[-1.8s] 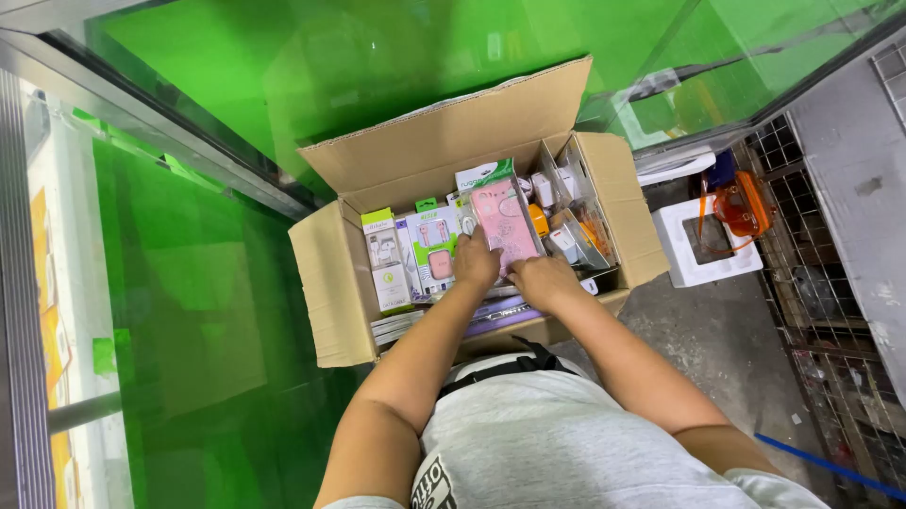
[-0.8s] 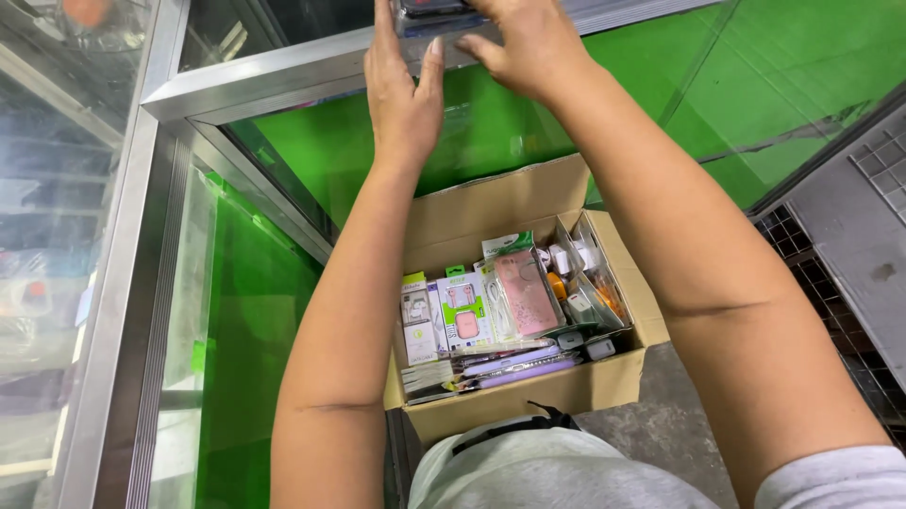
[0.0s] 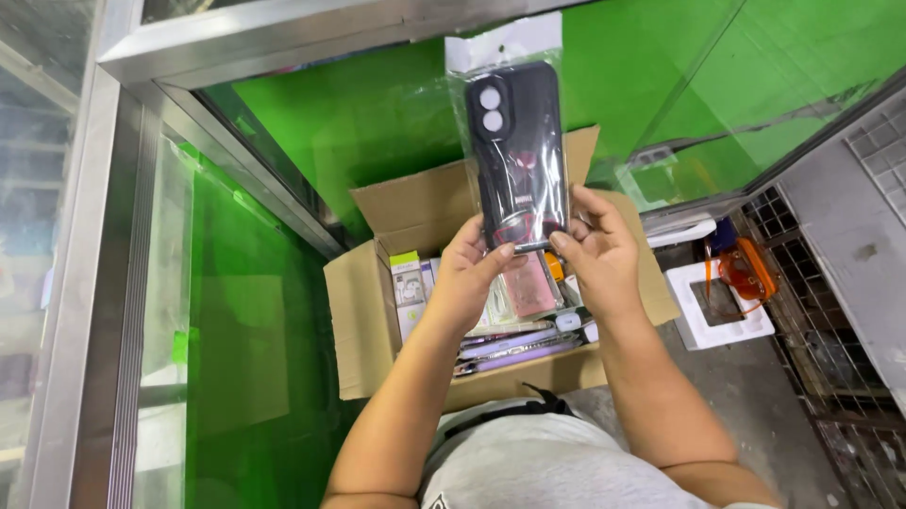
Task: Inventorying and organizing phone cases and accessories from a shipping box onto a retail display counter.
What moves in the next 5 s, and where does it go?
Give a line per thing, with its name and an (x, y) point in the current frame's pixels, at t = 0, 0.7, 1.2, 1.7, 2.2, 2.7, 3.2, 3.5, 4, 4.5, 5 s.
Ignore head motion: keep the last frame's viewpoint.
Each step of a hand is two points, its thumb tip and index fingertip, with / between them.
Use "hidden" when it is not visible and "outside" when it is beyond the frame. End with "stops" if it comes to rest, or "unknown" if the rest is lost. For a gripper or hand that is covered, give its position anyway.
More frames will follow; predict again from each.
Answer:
black Spider-Man phone case in plastic sleeve: (517, 148) (456, 236) (514, 259) (528, 262) (529, 269) (549, 262) stops
clear phone case with white insert in plastic sleeve: hidden hidden hidden hidden hidden outside outside (618, 9) (504, 177) (460, 192) (501, 211)
left hand: (510, 244)/(506, 210) (467, 260)/(487, 248) (507, 297)/(502, 285) (514, 304)/(503, 286) (505, 279)/(492, 260) (425, 3)/outside (424, 26)/outside (532, 143)/(501, 94) (525, 241)/(515, 209) (500, 267)/(502, 243) (505, 274)/(482, 232)
right hand: (558, 236)/(573, 192) (485, 295)/(486, 271) (542, 300)/(548, 276) (535, 311)/(538, 306) (533, 298)/(535, 283) (464, 14)/outside (534, 10)/outside (630, 121)/(628, 97) (574, 242)/(570, 232) (517, 285)/(513, 267) (538, 264)/(546, 234)

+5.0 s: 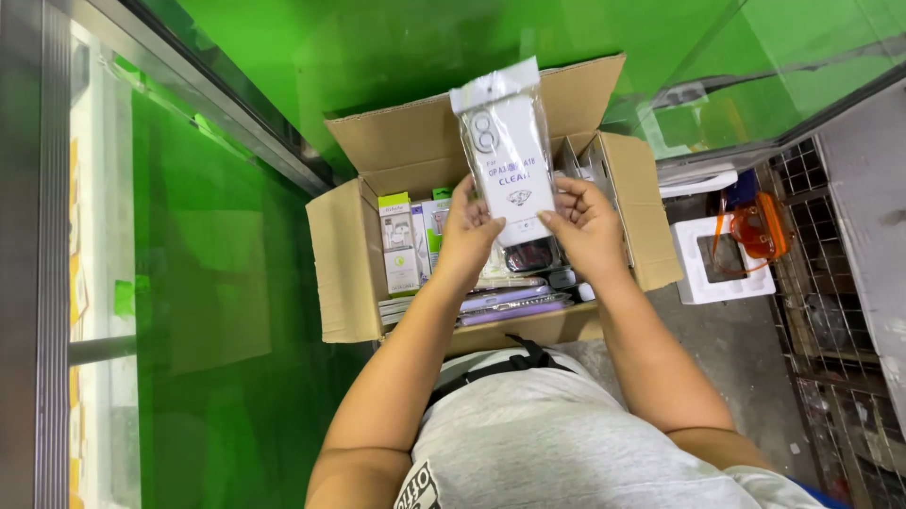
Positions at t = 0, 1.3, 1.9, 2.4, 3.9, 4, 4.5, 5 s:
clear phone case with white insert in plastic sleeve: (507, 158) (527, 225) (540, 243) (540, 243) hidden hidden hidden hidden
blue bow-patterned phone case in plastic sleeve: hidden hidden outside outside (536, 222) (534, 222) (547, 215) (547, 215)
left hand: (504, 228)/(484, 179) (508, 62)/outside outside (485, 83)/outside (531, 275)/(504, 230) (524, 271)/(501, 232) (476, 310)/(472, 291) (476, 317)/(473, 286)
right hand: (542, 219)/(554, 186) (537, 261)/(543, 243) (542, 106)/(527, 82) (535, 26)/(527, 13) (555, 259)/(558, 225) (554, 258)/(558, 226) (530, 300)/(526, 282) (523, 302)/(499, 290)

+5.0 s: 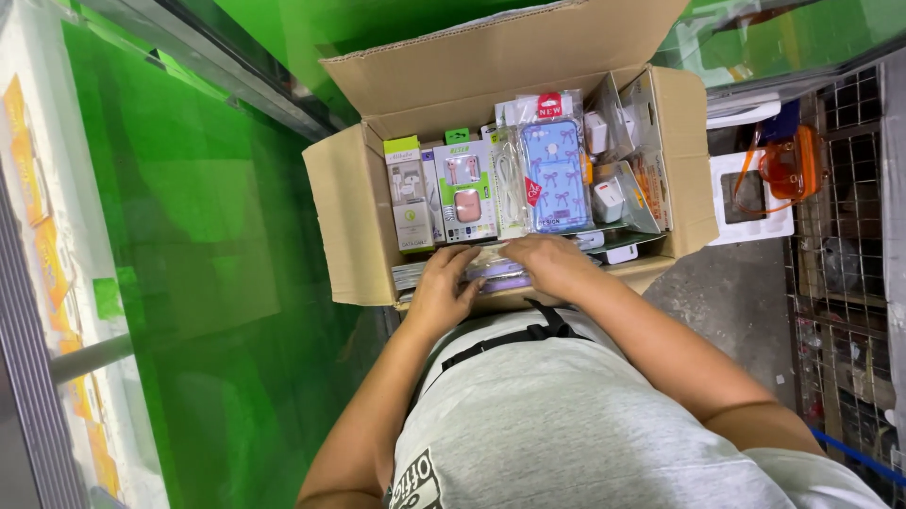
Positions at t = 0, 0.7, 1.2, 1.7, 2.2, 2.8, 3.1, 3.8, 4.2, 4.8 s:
cardboard shipping box: (510, 177) (510, 177) (510, 177) (510, 177) (516, 183) (525, 186) (534, 180) (525, 183) (526, 187) (522, 194)
left hand: (480, 282)/(476, 248) (494, 285)/(492, 257) (477, 280)/(459, 247) (479, 289)/(462, 250) (390, 266)/(350, 248) (380, 317)/(355, 295) (453, 326)/(465, 273) (418, 308)/(432, 281) (440, 317)/(433, 278) (414, 309)/(419, 279)
right hand: (530, 265)/(504, 252) (511, 268)/(504, 250) (496, 265)/(499, 261) (495, 262)/(507, 265) (622, 217)/(635, 198) (819, 232)/(789, 227) (772, 234)/(746, 219) (676, 275)/(668, 244) (669, 288)/(660, 243) (669, 275)/(653, 244)

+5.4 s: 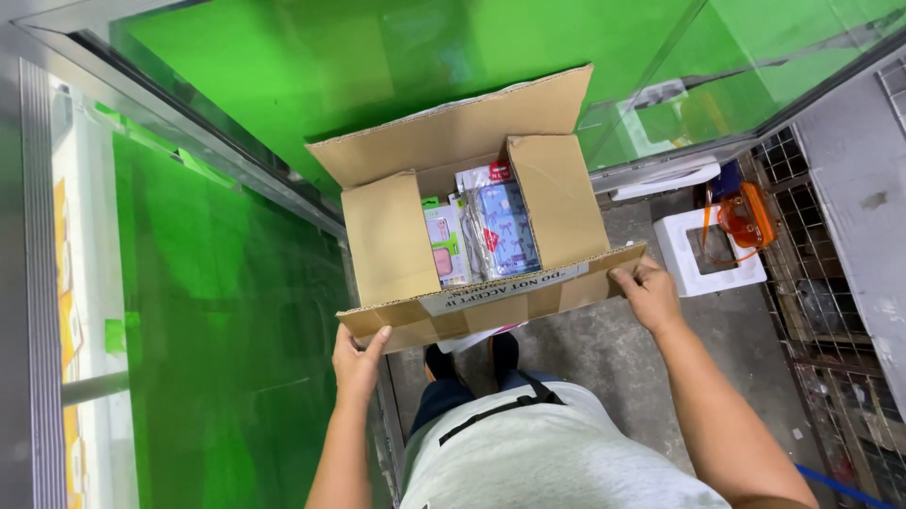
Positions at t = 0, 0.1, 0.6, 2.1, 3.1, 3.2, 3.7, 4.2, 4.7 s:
cardboard shipping box: (476, 233) (476, 232) (480, 238) (487, 249) (487, 250) (486, 250) (482, 243) (475, 247) (482, 240)
left hand: (387, 328)/(369, 314) (390, 329)/(370, 317) (398, 312)/(381, 313) (442, 284)/(424, 246) (440, 284)/(420, 246) (440, 284)/(418, 246) (441, 306)/(423, 271) (437, 375)/(441, 346) (465, 424)/(481, 363)
right hand: (614, 271)/(622, 279) (615, 271)/(628, 286) (606, 259)/(626, 280) (470, 259)/(489, 224) (554, 220)/(572, 191) (555, 220)/(573, 190) (554, 174)/(573, 120) (539, 247)/(539, 198) (636, 253)/(622, 201)

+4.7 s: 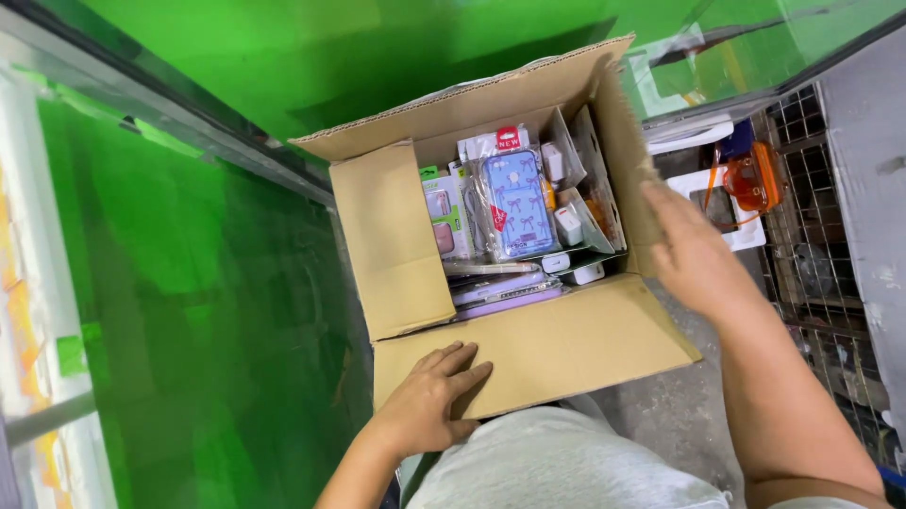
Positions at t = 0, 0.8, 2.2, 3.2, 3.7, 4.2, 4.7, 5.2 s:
blue bow-patterned phone case in plastic sleeve: (518, 202) (518, 202) (518, 202) (518, 202) (518, 202) (518, 202) (511, 196) (531, 222)
cardboard shipping box: (487, 229) (480, 228) (487, 251) (482, 250) (481, 252) (486, 252) (482, 243) (474, 279)
left hand: (469, 428)/(486, 363) (457, 371)/(484, 333) (371, 317)/(353, 290) (369, 298)/(347, 281) (366, 301)/(345, 286) (360, 302)/(339, 291) (358, 305)/(318, 297) (491, 299)/(472, 254)
right hand: (659, 244)/(647, 186) (630, 234)/(639, 223) (635, 239)/(640, 235) (640, 245)/(643, 233) (641, 247)/(644, 237) (644, 238)/(654, 224) (493, 260)/(519, 195) (619, 270)/(527, 226)

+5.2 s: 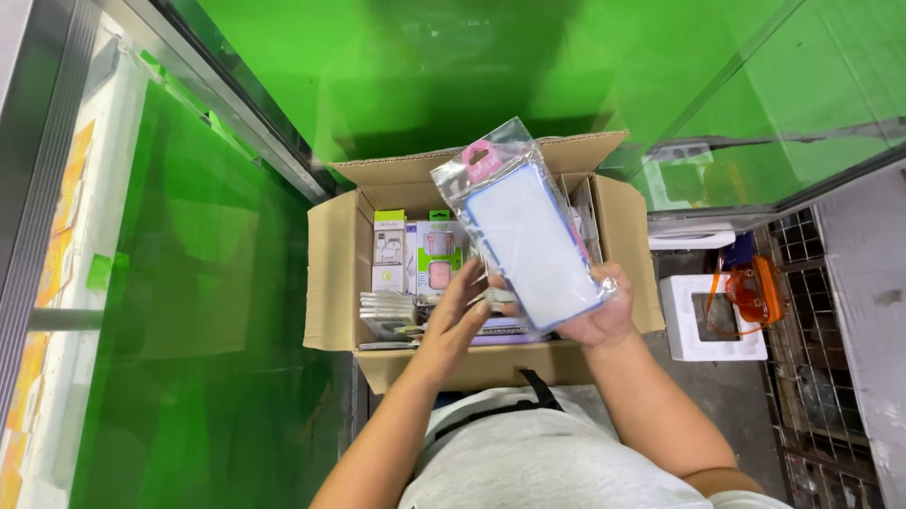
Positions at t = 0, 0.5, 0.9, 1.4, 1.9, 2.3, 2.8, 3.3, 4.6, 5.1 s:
blue bow-patterned phone case in plastic sleeve: (529, 240) (493, 224) (490, 225) (455, 203) (472, 209) (461, 213) (469, 214) (488, 221) (494, 224) (509, 247)
left hand: (485, 300)/(475, 262) (482, 241)/(486, 218) (487, 254)/(477, 221) (447, 226)/(438, 196) (478, 243)/(465, 214) (379, 195)/(389, 175) (370, 187)/(388, 186) (380, 168)/(396, 159) (443, 225)/(471, 208) (475, 249)/(495, 236)
right hand: (595, 268)/(525, 228) (552, 282)/(555, 259) (547, 274)/(551, 265) (540, 289)/(546, 287) (541, 258)/(537, 251) (541, 256)/(540, 251) (543, 264)/(546, 252) (556, 271)/(558, 258) (545, 263)/(545, 244) (544, 272)/(550, 251)

